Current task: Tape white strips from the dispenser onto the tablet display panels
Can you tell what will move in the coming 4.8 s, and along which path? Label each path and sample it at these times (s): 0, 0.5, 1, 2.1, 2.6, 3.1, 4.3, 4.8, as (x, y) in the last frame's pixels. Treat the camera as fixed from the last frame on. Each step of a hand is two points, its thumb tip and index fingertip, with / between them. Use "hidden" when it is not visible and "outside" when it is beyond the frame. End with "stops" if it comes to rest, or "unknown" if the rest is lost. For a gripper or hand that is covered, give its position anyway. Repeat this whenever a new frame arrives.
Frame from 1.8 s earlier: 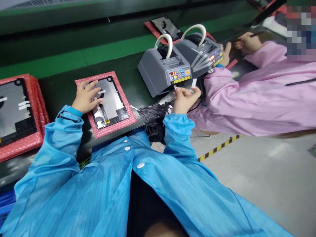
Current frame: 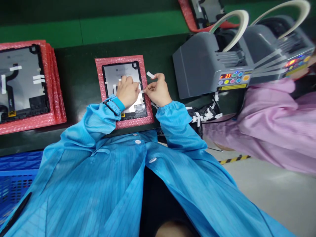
tablet display panel on pink bubble wrap: (207, 11) (207, 11) (207, 11) (207, 11) (207, 11) hidden (128, 81) (128, 84)
white tape strip: (151, 75) (150, 78) (142, 87) (141, 88) hidden hidden hidden hidden
left hand: (140, 89)/(137, 92) (137, 83)/(133, 84) (138, 84)/(135, 87) (137, 87)/(134, 88) (139, 68)/(136, 69) unknown
right hand: (139, 87)/(148, 80) (143, 89)/(150, 83) (143, 85)/(146, 88) (143, 86)/(144, 88) (146, 91)/(140, 90) (164, 56)/(159, 54) (143, 79)/(146, 79) (145, 81)/(150, 75)

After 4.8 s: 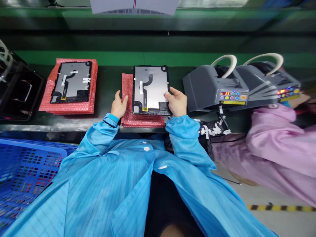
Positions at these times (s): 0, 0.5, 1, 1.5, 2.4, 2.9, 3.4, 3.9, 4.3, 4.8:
tablet display panel on pink bubble wrap: (151, 90) (143, 97) stops
white tape strip: (221, 109) (221, 109) (221, 109) (229, 108) (142, 87) stops
white tape strip: hidden hidden hidden hidden hidden (219, 108) (227, 105) (246, 108) (249, 109) (188, 81)
white tape strip: hidden hidden hidden hidden hidden hidden hidden (226, 107) (224, 108) (169, 96)
left hand: (125, 98)/(120, 91) (124, 101)/(125, 95) (122, 100)/(123, 93) (137, 92)/(138, 92) (141, 99)/(143, 93) (139, 99)/(142, 92) (153, 104)/(152, 98) (164, 115)/(162, 113) (170, 104)/(169, 101) (176, 97)/(165, 98)
right hand: (163, 91)/(166, 89) (154, 99)/(156, 96) (195, 104)/(190, 111) (229, 111)/(224, 115) (144, 89)/(146, 91) (161, 91)/(165, 93) (236, 105)/(224, 114) (241, 110)/(234, 114) (229, 108)/(241, 113) (173, 96)/(185, 88)

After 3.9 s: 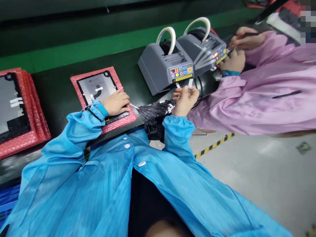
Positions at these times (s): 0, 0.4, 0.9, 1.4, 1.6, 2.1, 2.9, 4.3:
white tape strip: (191, 82) (193, 82) (132, 74) (124, 72) (125, 75) (124, 81) (118, 88) (118, 93)
white tape strip: (178, 85) (176, 86) (125, 92) (118, 89) (121, 92) (120, 96) stops
left hand: (130, 110)/(129, 107) (131, 99)/(130, 94) (132, 91)/(123, 94) (119, 88)/(113, 94) (116, 91)/(114, 96) (116, 95)/(115, 99) (113, 86)/(112, 89) (116, 93)/(113, 93)
right hand: (188, 84)/(185, 89) (180, 85)/(190, 87) (127, 92)/(137, 79) (118, 89)/(126, 77) (118, 90)/(126, 80) (118, 95)/(124, 84) (117, 89)/(124, 91) (120, 94)/(124, 93)

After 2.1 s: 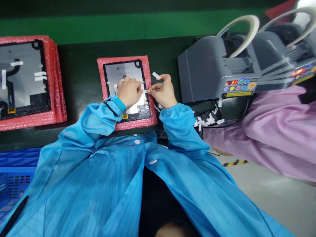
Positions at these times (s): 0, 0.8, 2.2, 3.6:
tablet display panel on pink bubble wrap: (127, 92) (127, 92) (127, 92) (7, 68)
white tape strip: (157, 76) (148, 84) (145, 88) (30, 58)
white tape strip: (145, 92) (143, 91) (143, 91) (38, 64)
left hand: (141, 90)/(139, 94) (142, 78)/(139, 82) (141, 86)/(138, 86) outside
right hand: (143, 89)/(153, 78) (147, 84)/(152, 87) (145, 89)/(150, 89) (25, 46)/(18, 41)

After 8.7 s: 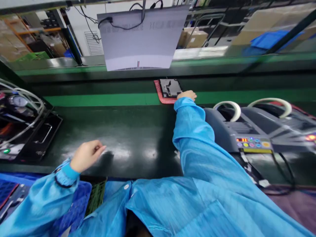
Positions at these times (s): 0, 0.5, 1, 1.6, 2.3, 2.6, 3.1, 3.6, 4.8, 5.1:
tablet display panel on pink bubble wrap: (170, 89) (165, 84) (149, 123) (150, 127) (145, 137) stops
white tape strip: hidden hidden hidden hidden (238, 159) (242, 158) (232, 157) (146, 128) stops
left hand: (105, 146)/(100, 152) (138, 109)/(138, 109) (139, 129)/(138, 127) (136, 130)/(133, 131) (128, 132)/(128, 133) (127, 132)/(125, 133) (142, 137)/(144, 133) (143, 141)/(145, 133) (143, 139)/(145, 130) (144, 134)/(144, 127)
right hand: (181, 94)/(182, 93) (167, 88)/(170, 88) (159, 128)/(162, 130) (167, 127)/(164, 131) (163, 143)/(164, 145) (243, 155)/(232, 165) (235, 158)/(235, 164) (147, 126)/(150, 129) (236, 158)/(228, 168) (251, 151)/(245, 161)

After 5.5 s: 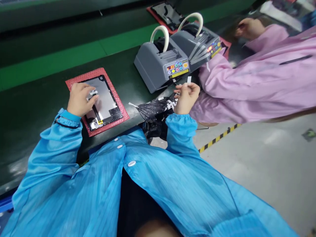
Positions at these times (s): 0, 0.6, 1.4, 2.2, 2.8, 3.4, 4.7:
tablet display panel on pink bubble wrap: (167, 15) (167, 15) (167, 15) (167, 15) (167, 15) (167, 15) (119, 27)
white tape strip: (189, 80) (173, 77) (119, 84) (118, 86) (113, 94) (113, 96) (113, 97)
white tape strip: (174, 81) (156, 89) (115, 99) stops
left hand: (98, 96)/(97, 91) (123, 98)/(121, 96) (110, 99)/(109, 102) (112, 99)/(110, 101) (110, 91)/(108, 93) (110, 94)/(108, 98) (69, 79)/(71, 84)
right hand: (187, 82)/(185, 86) (156, 89)/(169, 81) (111, 97)/(118, 86) (112, 97)/(116, 89) (110, 91)/(116, 95) (113, 94)/(116, 96) (119, 46)/(121, 44)

